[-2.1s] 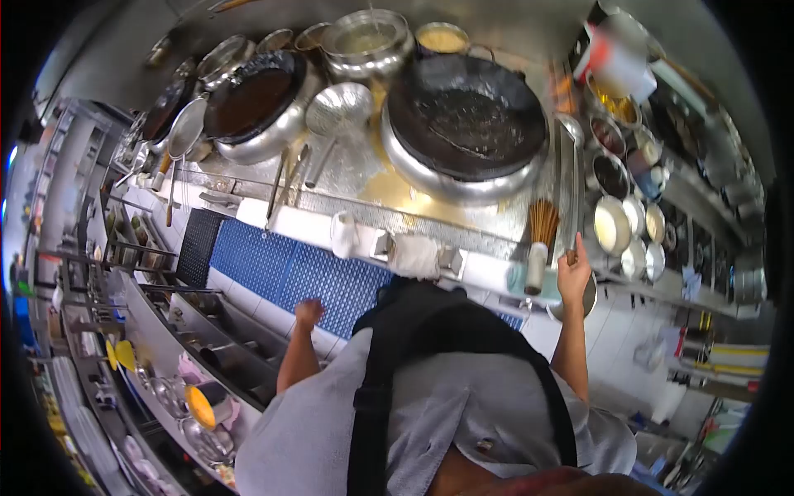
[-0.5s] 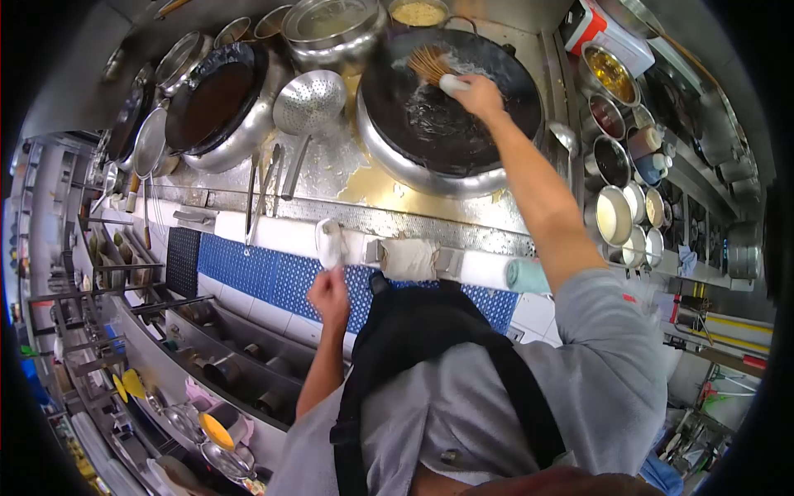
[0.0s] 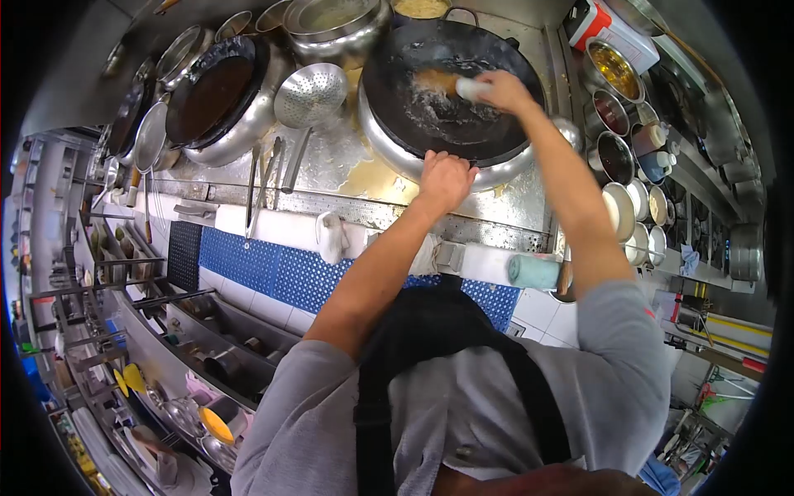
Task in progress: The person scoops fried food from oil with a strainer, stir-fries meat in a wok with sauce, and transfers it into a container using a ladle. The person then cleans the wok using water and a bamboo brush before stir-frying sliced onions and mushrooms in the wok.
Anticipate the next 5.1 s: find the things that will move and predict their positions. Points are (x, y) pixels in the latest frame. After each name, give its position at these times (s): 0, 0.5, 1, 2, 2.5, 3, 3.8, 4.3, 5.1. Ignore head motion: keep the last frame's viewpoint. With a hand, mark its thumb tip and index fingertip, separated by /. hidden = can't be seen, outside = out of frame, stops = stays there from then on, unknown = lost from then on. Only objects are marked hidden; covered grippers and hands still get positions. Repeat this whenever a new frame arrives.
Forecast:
large black wok: (452, 92) (455, 92) (457, 91) (462, 128) (428, 110) (396, 67) (447, 92) (453, 90) (454, 96)
bamboo wok brush: (455, 86) (536, 108) (449, 140) (619, 193) (596, 167) (623, 162) (417, 106) (416, 105) (441, 124)
left hand: (475, 171)/(461, 175) (473, 171)/(464, 173) (477, 179)/(464, 177) (470, 246)/(446, 254) (434, 247)/(413, 266) (478, 159)/(457, 181) (476, 172)/(462, 175) (479, 164)/(464, 171) (470, 172)/(461, 175)
right hand: (479, 95)/(476, 83) (552, 125)/(550, 112) (487, 153)/(477, 130) (623, 228)/(616, 219) (606, 204)/(598, 192) (612, 204)/(614, 184) (444, 135)/(436, 104) (464, 119)/(464, 101) (470, 153)/(462, 126)

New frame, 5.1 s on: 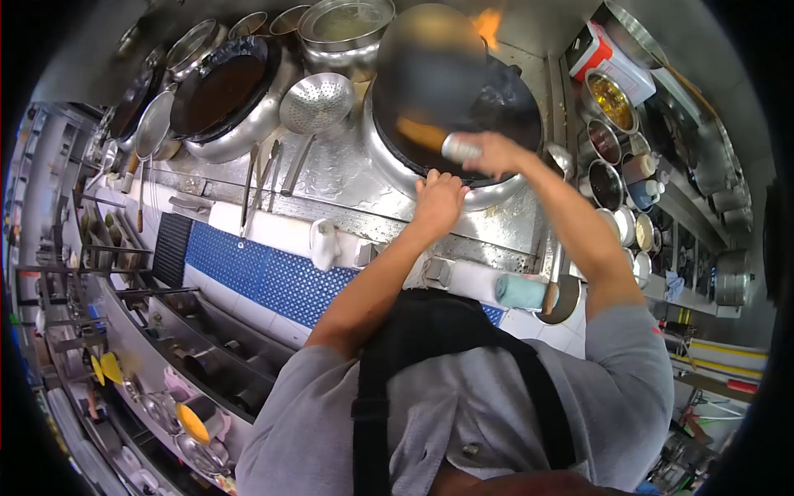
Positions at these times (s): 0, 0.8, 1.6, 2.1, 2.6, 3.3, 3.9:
bamboo wok brush: (442, 143) (531, 72) (514, 109) (471, 158) (474, 150) (564, 120) (526, 251)
left hand: (466, 190)/(457, 192) (469, 194)/(459, 193) (467, 192)/(456, 192) (446, 202)/(446, 188) (467, 191)/(459, 189) (466, 185)/(462, 176) (465, 202)/(456, 201)
right hand: (468, 172)/(462, 146) (538, 105)/(539, 91) (529, 135)/(522, 110) (522, 174)/(487, 152) (507, 169)/(491, 144) (580, 149)/(581, 125) (530, 284)/(546, 268)

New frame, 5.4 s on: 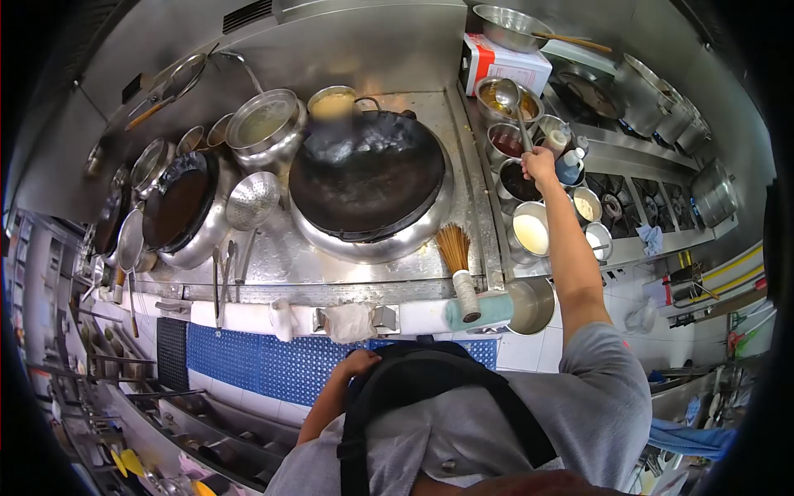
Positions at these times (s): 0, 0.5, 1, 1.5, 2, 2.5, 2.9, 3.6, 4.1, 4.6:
long-handled steel ladle: (521, 128) (504, 119) (396, 177) (397, 171) (395, 172) (398, 170) (399, 166) (400, 186) (420, 209) (427, 226)
handful of sliced red onions: hidden hidden outside outside outside outside outside (299, 204) (381, 191) (349, 210)
left hand: (380, 358)/(377, 359) (348, 390)/(347, 395) (353, 416)/(358, 421) outside outside outside outside (260, 182)/(279, 181) (366, 192)/(358, 178) (377, 234)/(364, 240)
right hand: (523, 155)/(522, 155) (528, 165)/(522, 157) (422, 233)/(418, 211) (415, 232)/(416, 209) (413, 238)/(417, 218) (409, 241)/(411, 221) (416, 229)/(415, 212) (432, 252)/(434, 233) (454, 282)/(455, 267) (485, 282)/(471, 258)

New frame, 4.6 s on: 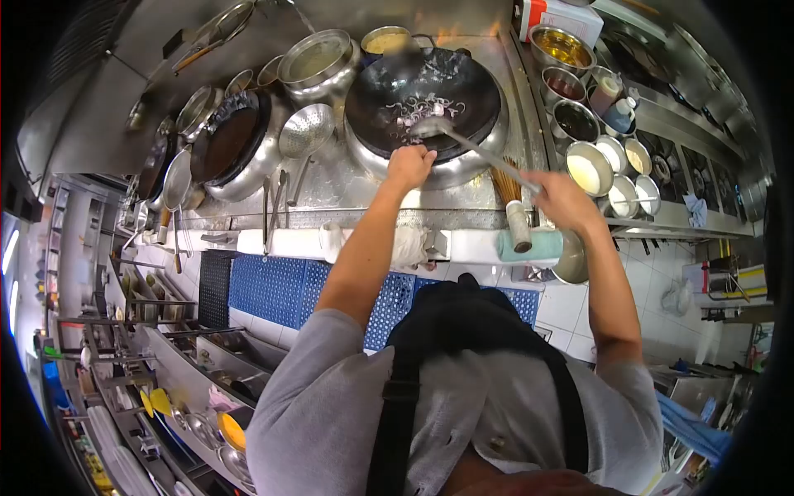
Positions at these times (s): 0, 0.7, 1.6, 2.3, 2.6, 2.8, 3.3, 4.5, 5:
large black wok: (423, 104) (417, 130) (425, 105) (421, 106) (419, 117) (422, 104) stops
long-handled steel ladle: (483, 153) (474, 122) (447, 128) (469, 143) (461, 101) (444, 120) (444, 145) stops
left hand: (434, 154)/(421, 160) (439, 207)/(430, 212) (444, 173)/(441, 166) (435, 161)/(432, 163) (434, 183)/(432, 183) (426, 161)/(426, 153) (350, 322)/(343, 317) outside outside
right hand: (541, 200)/(528, 176) (518, 181)/(514, 155) (484, 171)/(478, 148) (533, 181)/(516, 153) (508, 174)/(504, 145) (471, 154)/(463, 132) (453, 291)/(448, 269) (408, 325)/(398, 317) (383, 297)/(368, 291)

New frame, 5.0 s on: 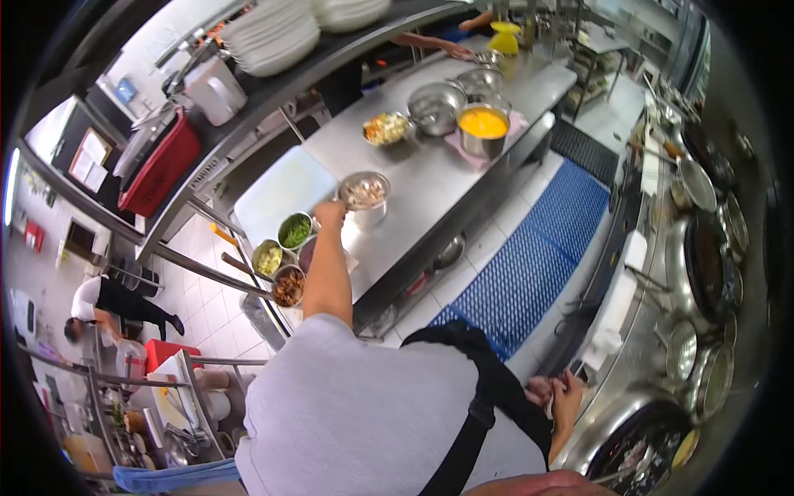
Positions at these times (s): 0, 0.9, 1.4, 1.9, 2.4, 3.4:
long-handled steel ladle: (614, 475) (614, 475) (611, 478) (608, 491) (617, 485) (599, 485)
steel mushroom bowl: (365, 196) (355, 186) (495, 172) (666, 482) (658, 490) (429, 193)
sliced mushrooms: (365, 193) (355, 187) (479, 166) (654, 403) (620, 462) (620, 462)
left hand: (341, 204)/(341, 209) (340, 204)/(336, 202) (456, 173)/(448, 170) (659, 426)/(653, 422) (643, 453)/(642, 449) (412, 203)/(419, 206)
right hand: (555, 382)/(565, 368) (543, 356)/(554, 339) (582, 480)/(594, 491) outside (570, 493)/(580, 494) (568, 483)/(567, 487)

